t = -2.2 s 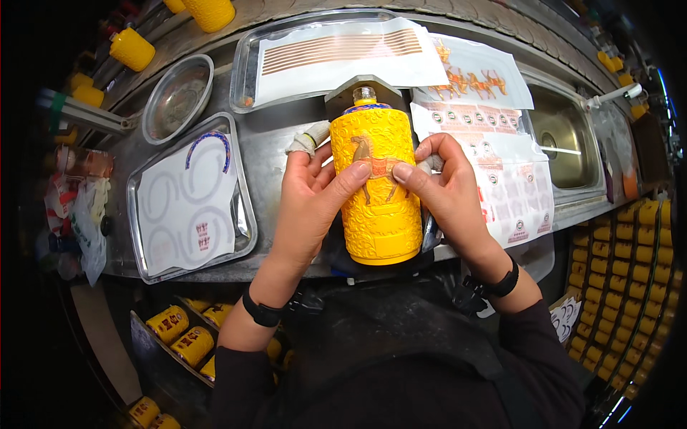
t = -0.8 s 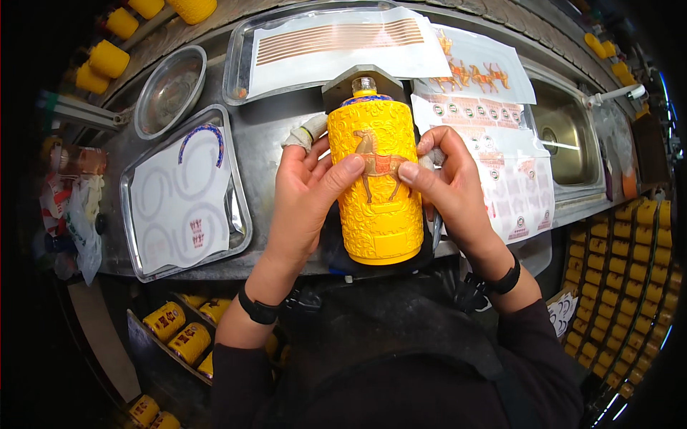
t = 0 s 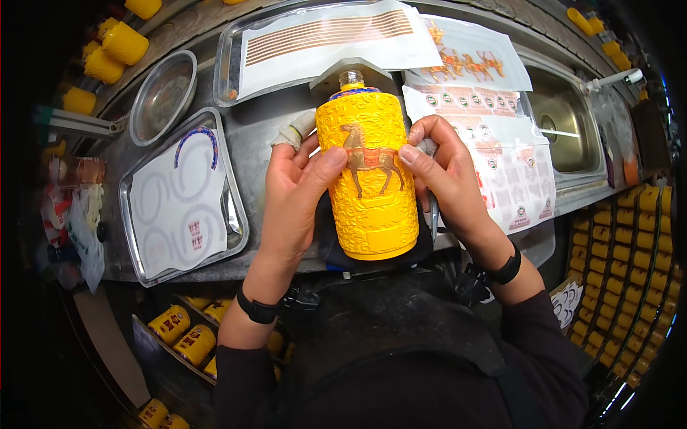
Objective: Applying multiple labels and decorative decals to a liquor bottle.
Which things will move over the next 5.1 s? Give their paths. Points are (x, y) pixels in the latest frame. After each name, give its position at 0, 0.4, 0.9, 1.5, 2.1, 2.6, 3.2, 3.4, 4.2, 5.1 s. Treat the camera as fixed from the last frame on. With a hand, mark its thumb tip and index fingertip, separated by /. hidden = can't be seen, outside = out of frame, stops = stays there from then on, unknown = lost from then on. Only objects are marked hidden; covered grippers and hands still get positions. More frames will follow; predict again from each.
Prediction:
dark rubber squeegee: (433, 212) (433, 210) (431, 210) (430, 211) (429, 212) (428, 212) (429, 213) (430, 213) (428, 213) (376, 140)
right hand: (397, 153)/(412, 146) (404, 147)/(408, 144) (397, 151)/(409, 144) (396, 148)/(408, 143) (387, 154)/(410, 143) (388, 157)/(412, 144) (392, 151)/(414, 144) (392, 152)/(415, 144) (393, 151)/(416, 144) (372, 146)/(360, 112)

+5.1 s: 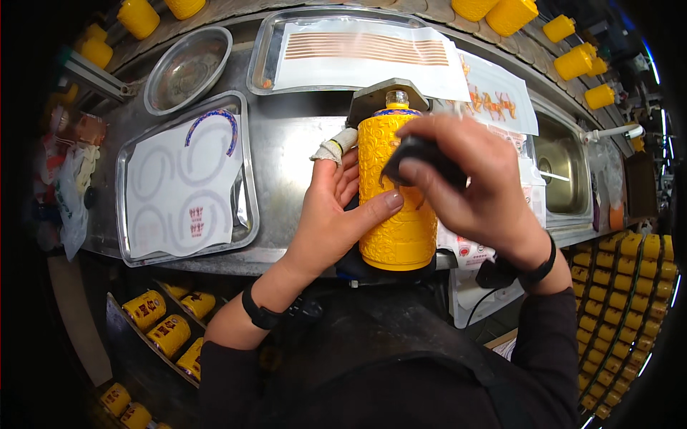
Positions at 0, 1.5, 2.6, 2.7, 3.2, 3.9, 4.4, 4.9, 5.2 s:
dark rubber squeegee: (423, 161) (420, 131) (437, 186) (452, 192) (460, 196) (437, 232) (448, 199) (448, 176) (456, 175)
left hand: (396, 197)/(359, 137) (353, 176)/(356, 138) (396, 181)/(365, 135) (397, 182)/(367, 136) (386, 181)/(359, 137) (386, 181)/(359, 137) (383, 180)/(357, 137) (380, 179)/(355, 139) (371, 188)/(348, 137)
right hand: (416, 166)/(416, 133) (410, 140)/(411, 111) (434, 173)/(454, 150) (450, 176)/(469, 161) (457, 181)/(473, 166) (458, 242)/(458, 241) (457, 222)/(455, 208) (445, 174)/(459, 155) (452, 165)/(466, 155)

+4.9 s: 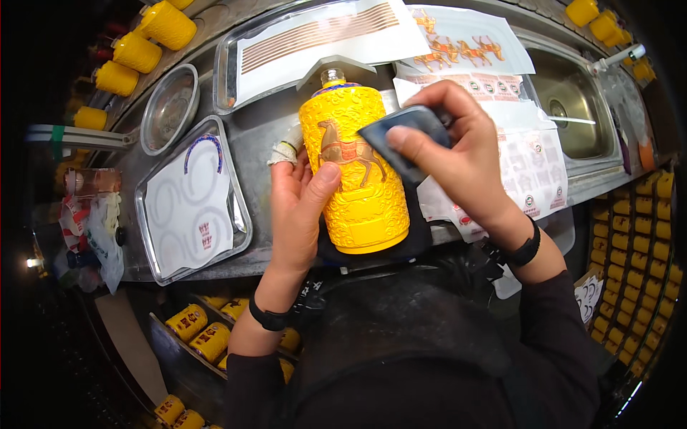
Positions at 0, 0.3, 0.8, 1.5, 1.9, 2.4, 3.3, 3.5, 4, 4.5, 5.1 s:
dark rubber squeegee: (404, 140) (421, 136) (446, 192) (425, 213) (427, 214) (417, 203) (434, 194) (458, 199) (398, 168) (403, 201) (447, 166)
left hand: (330, 164)/(311, 130) (324, 175)/(297, 131) (359, 195)/(349, 155) (324, 166)/(321, 134) (339, 181)/(336, 148) (328, 180)/(323, 151) (332, 219)/(328, 178) (345, 229)/(339, 190) (390, 241)/(326, 145) (389, 231)/(322, 145) (351, 250)/(293, 157)
right hand: (398, 139)/(412, 114) (411, 127)/(427, 111) (432, 143)/(429, 149) (389, 201)/(381, 163) (392, 197)/(382, 160) (380, 186)/(369, 146) (398, 188)/(382, 166) (422, 182)/(415, 167) (394, 157)/(401, 126) (416, 202)/(403, 191) (445, 174)/(460, 145)

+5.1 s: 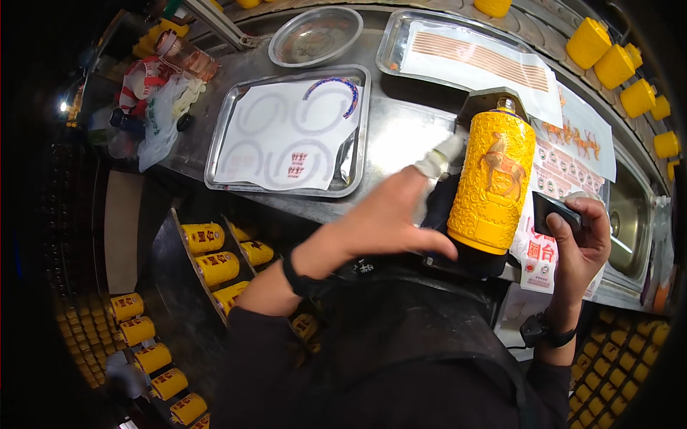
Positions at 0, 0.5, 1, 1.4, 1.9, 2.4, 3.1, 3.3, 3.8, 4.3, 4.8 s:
dark rubber squeegee: (554, 216) (548, 224) (551, 226) (551, 220) (551, 222) (540, 217) (526, 236) (527, 235) (524, 230) (524, 237) (523, 238)
red Chinese lettering decal: (298, 158) (292, 152) (249, 117) (246, 111) (304, 131) (504, 233) (495, 209) stops
left hand: (450, 245)/(447, 143) (293, 142)/(269, 120) (249, 112)/(232, 102) (249, 111)/(240, 92) (240, 95)/(240, 85) (480, 237)/(500, 191) (469, 189)/(457, 134) (487, 211)/(474, 145) (485, 208)/(470, 148) (485, 213)/(470, 152) unknown
right hand: (550, 220)/(569, 205) (547, 224)/(565, 211) (551, 224)/(565, 212) (552, 218)/(564, 207) (552, 218)/(565, 207) (550, 208)/(551, 192) (499, 215)/(523, 197) (507, 216)/(526, 197) (501, 205)/(527, 197) (500, 218)/(523, 196) (497, 219)/(522, 193)

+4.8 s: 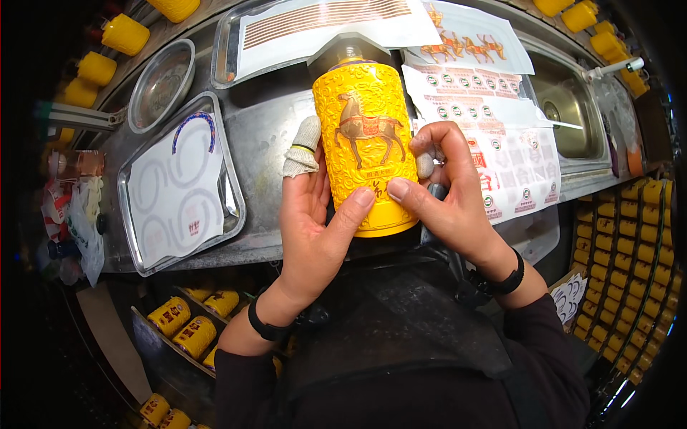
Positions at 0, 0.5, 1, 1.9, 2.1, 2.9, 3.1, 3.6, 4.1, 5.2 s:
dark rubber squeegee: (436, 194) (437, 194) (436, 193) (437, 193) (437, 193) (436, 192) (437, 192) (449, 165) (431, 199) (455, 226)
right hand: (394, 187)/(414, 143) (397, 184)/(417, 145) (397, 184)/(416, 146) (396, 185)/(417, 145) (396, 186)/(415, 144) (397, 183)/(415, 143) (399, 180)/(416, 144) (451, 157)/(457, 129) (434, 188)/(455, 153) (419, 180)/(430, 176)

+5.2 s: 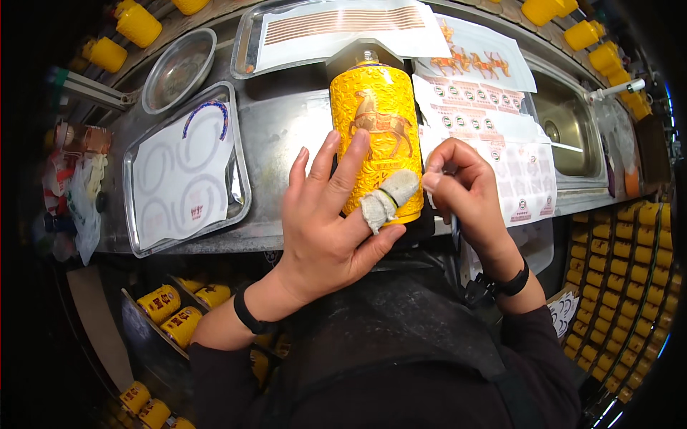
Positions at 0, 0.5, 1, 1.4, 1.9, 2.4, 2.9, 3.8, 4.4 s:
dark rubber squeegee: (454, 223) (428, 185) (387, 228) (436, 187) (464, 141) (466, 164) (470, 172) (532, 201) (485, 244)
red Chinese lettering decal: (384, 175) (386, 175) (396, 178) (387, 176) (342, 188) (344, 181) (344, 181) hidden hidden
thin gold stripe decal: hidden hidden hidden hidden hidden (345, 10) (350, 7) (448, 134) (408, 207)
left hand: (391, 224)/(389, 177) (366, 225)/(361, 181) (370, 226)/(343, 166) (404, 219)/(365, 124) (367, 201)/(314, 112) (285, 53)/(284, 48) (287, 31)/(285, 21) (422, 129)/(433, 79) (363, 215)/(342, 159)
right hand: (423, 177)/(433, 174) (433, 191)/(433, 170) (404, 232)/(391, 215) (435, 180)/(452, 154) (464, 107)/(461, 110) (463, 128)/(462, 133) (471, 138)/(469, 143) (491, 141)/(484, 151) (453, 207)/(457, 212)

